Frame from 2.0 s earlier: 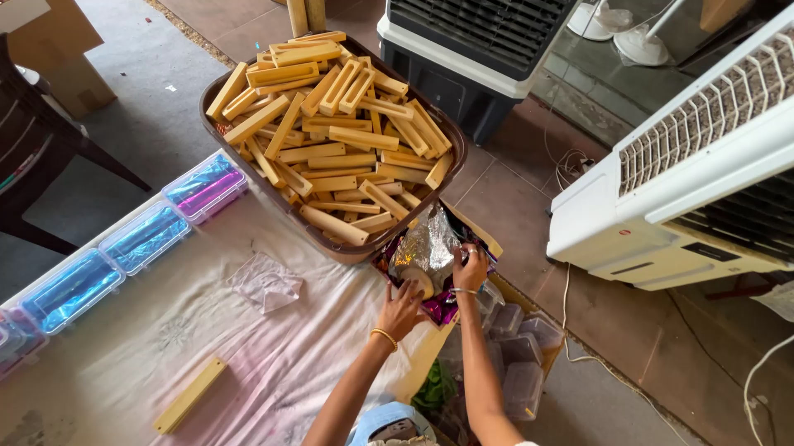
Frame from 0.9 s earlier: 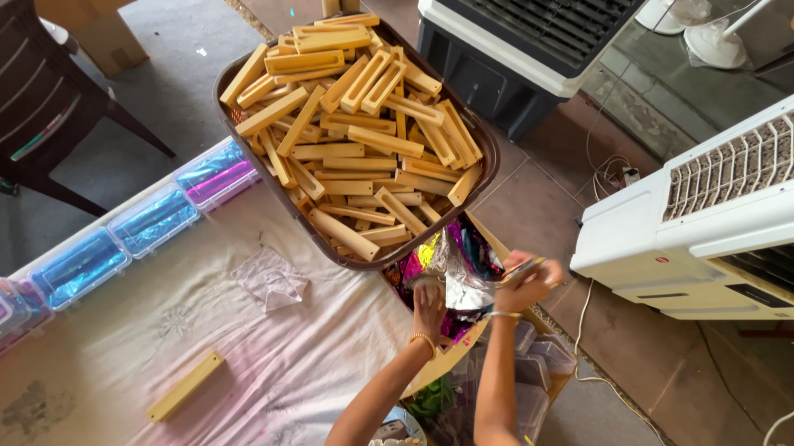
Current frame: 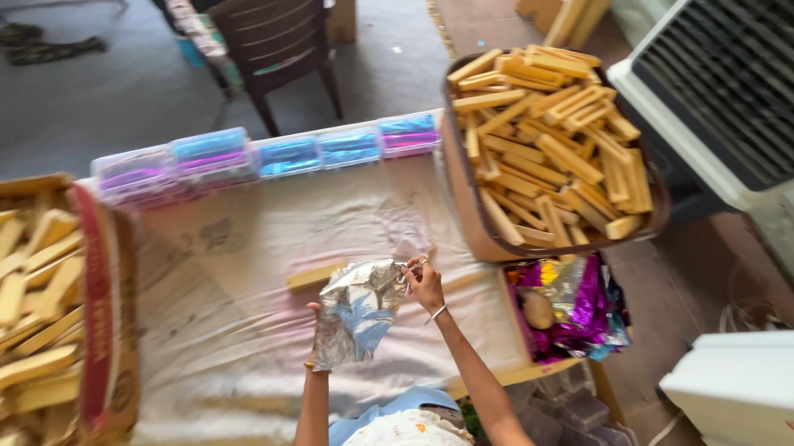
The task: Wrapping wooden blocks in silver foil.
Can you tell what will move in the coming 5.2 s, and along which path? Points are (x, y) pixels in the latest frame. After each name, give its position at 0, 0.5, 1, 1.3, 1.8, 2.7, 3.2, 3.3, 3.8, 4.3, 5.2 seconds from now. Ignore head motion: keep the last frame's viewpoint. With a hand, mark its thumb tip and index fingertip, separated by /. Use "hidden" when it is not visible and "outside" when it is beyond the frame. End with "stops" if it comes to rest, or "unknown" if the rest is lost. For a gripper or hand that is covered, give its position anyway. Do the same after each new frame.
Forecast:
silver and copper foil sheet: (360, 310) (346, 332) (368, 318) (367, 326) (364, 325) (391, 337) (364, 337) (367, 337) (369, 332) (368, 327) (382, 305)
wooden block with two small holes: (316, 276) (316, 276) (316, 276) (316, 276) (316, 276) (316, 276) (316, 276) (316, 276) (338, 266) (360, 268) (351, 273)
left hand: (308, 303)/(353, 295) (307, 339)/(276, 332) (375, 338)/(356, 304) (380, 346)/(370, 312) (324, 306)/(328, 305) (358, 319)/(361, 303) (323, 298)/(306, 282) (356, 314)/(341, 295) (381, 339)/(358, 302) (383, 333)/(360, 296) (376, 311)/(370, 293)
right hand: (402, 268)/(407, 266) (369, 278)/(375, 276) (381, 267)/(387, 266) (366, 273)/(376, 263) (372, 291)/(363, 280) (377, 295)/(367, 281) (379, 275)/(379, 270) (380, 270)/(380, 259) (372, 259)/(368, 251) (399, 267)/(397, 263) (384, 275)/(383, 266)

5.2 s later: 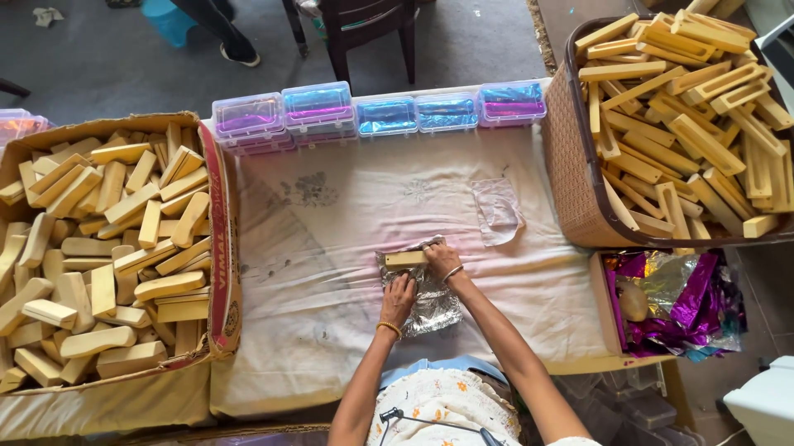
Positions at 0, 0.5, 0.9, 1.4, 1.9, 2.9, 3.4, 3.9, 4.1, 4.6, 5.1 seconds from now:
left hand: (415, 295)/(412, 277) (416, 299)/(412, 279) (414, 284)/(410, 269) (395, 256)/(390, 237) (392, 266)/(395, 253) (388, 259)/(389, 255) (389, 261)/(391, 256) (399, 268)/(392, 262) (395, 268)/(390, 264) (389, 266)/(388, 254) (385, 269)/(385, 256)
right hand: (428, 261)/(429, 252) (426, 253)/(422, 244) (420, 257)/(418, 238) (414, 265)/(412, 243) (414, 267)/(412, 243) (417, 264)/(416, 245) (425, 256)/(420, 249) (415, 262)/(414, 239) (419, 263)/(415, 248) stops

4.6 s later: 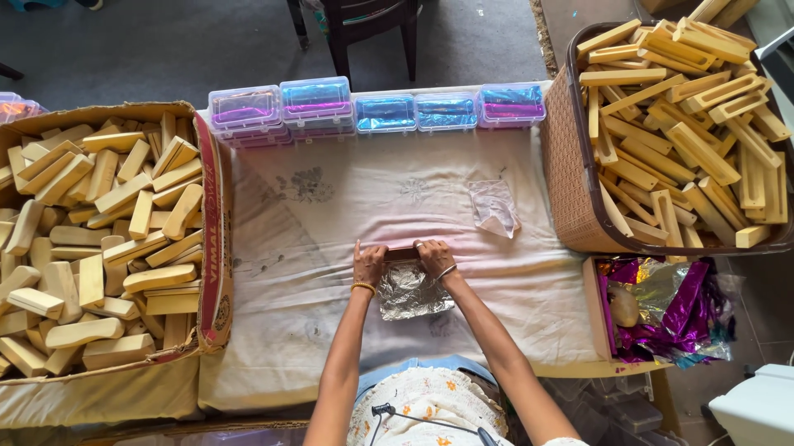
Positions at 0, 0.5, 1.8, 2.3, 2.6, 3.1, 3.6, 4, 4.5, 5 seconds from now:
left hand: (388, 260)/(387, 248) (384, 264)/(385, 251) (389, 259)/(392, 249) (383, 261)/(385, 245) (373, 274)/(357, 248) (401, 289)/(371, 250) (383, 282)/(401, 257) (388, 286)/(398, 263) (387, 286)/(400, 262) (391, 293)/(396, 279)
right hand: (421, 253)/(417, 243) (413, 262)/(416, 246) (416, 266)/(417, 249) (414, 265)/(417, 248) (415, 268)/(417, 243) (423, 261)/(417, 245) (409, 261)/(414, 244) (413, 261)/(417, 247) (410, 265)/(417, 249) (417, 276)/(414, 259)

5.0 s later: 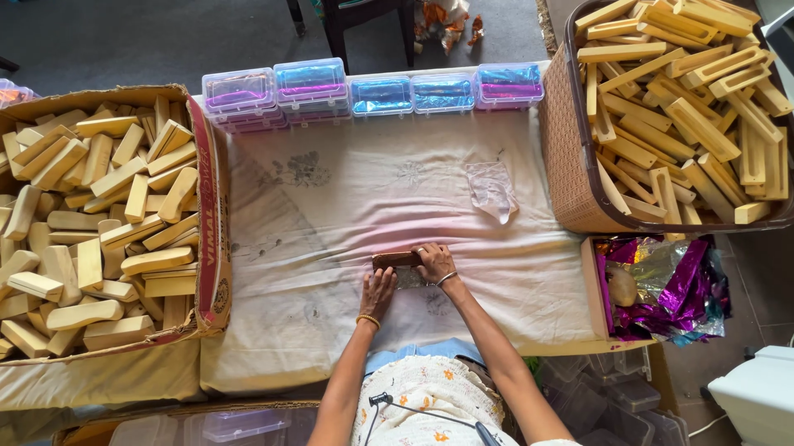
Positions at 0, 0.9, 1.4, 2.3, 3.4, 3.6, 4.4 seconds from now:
silver and copper foil sheet: (404, 266) (397, 256) (395, 252) (397, 259) (450, 199) (457, 187) (471, 191)
wooden block with two small holes: (399, 259) (395, 250) (394, 249) (397, 259) (450, 199) (457, 187) (471, 191)
left hand: (389, 285)/(395, 271) (384, 273)/(393, 249) (381, 279)/(391, 256) (384, 282)/(392, 259) (392, 289)/(388, 263) (392, 290)/(388, 265) (392, 286)/(381, 270)
right hand: (416, 268)/(412, 250) (416, 254)/(409, 236) (407, 258)/(410, 243) (407, 257)/(415, 245) (446, 219)/(465, 208) (453, 206)/(474, 195) (490, 273)/(508, 253)

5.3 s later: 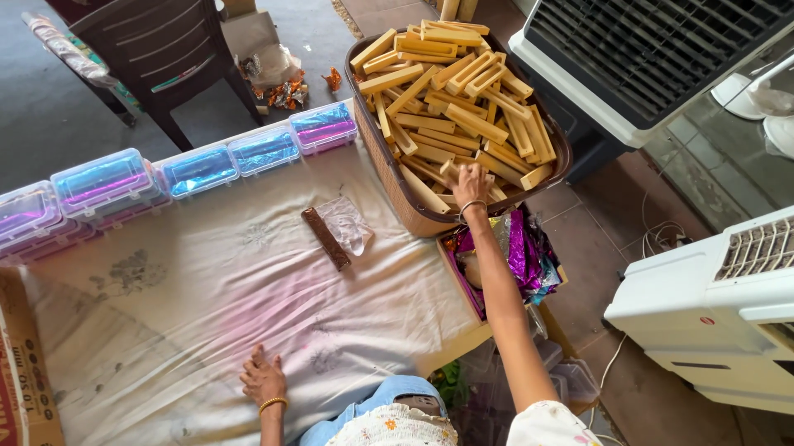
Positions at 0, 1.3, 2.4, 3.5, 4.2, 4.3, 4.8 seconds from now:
small white cloth: (346, 225) (346, 225) (346, 225) (370, 235) (342, 313) (348, 312) (369, 304)
grooved wooden block: hidden (336, 273) (281, 341) (283, 335) stops
grooved wooden block: hidden (336, 268) (303, 276) stops
left hand: (279, 355)/(258, 342) (319, 351)/(277, 321) (275, 357)/(281, 354) stops
right hand: (443, 177)/(463, 173) (323, 273)/(330, 259) (384, 234)/(396, 237) (375, 232)/(378, 229) (342, 339)/(334, 332) (347, 330)/(340, 324) (372, 304)/(396, 286)

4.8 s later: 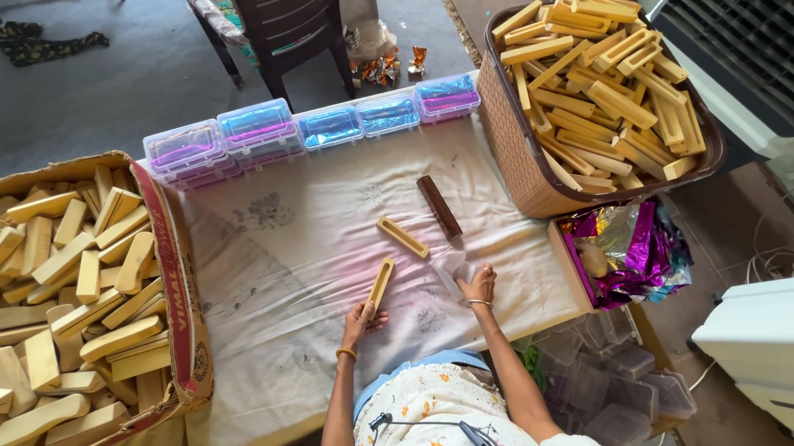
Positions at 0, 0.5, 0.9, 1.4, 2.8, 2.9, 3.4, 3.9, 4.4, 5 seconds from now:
small white cloth: (455, 273) (412, 244) (358, 270) (383, 262) (366, 249) (360, 240) (342, 237) (352, 255) (359, 255) (357, 251)
grooved wooden block: (378, 287) (375, 266) (376, 257) (359, 279) (350, 263) (341, 242) (326, 217) (329, 230) (333, 231) (338, 231)
left hand: (372, 301)/(377, 303) (358, 273)/(362, 274) (360, 279)/(345, 266) (363, 282)/(354, 269) (357, 265)/(348, 255) (347, 243)/(344, 235) (319, 235)/(339, 223) (333, 244)/(331, 232) (343, 241)/(349, 234) (334, 241)/(335, 235)
right hand: (459, 273)/(486, 259) (410, 249)/(418, 245) (354, 298)/(351, 282) (364, 284)/(351, 272) (371, 257)/(369, 254) (363, 244)/(361, 240) (344, 247)/(344, 240) (356, 257)/(356, 259) (357, 253)/(361, 260) (362, 257)/(360, 258)

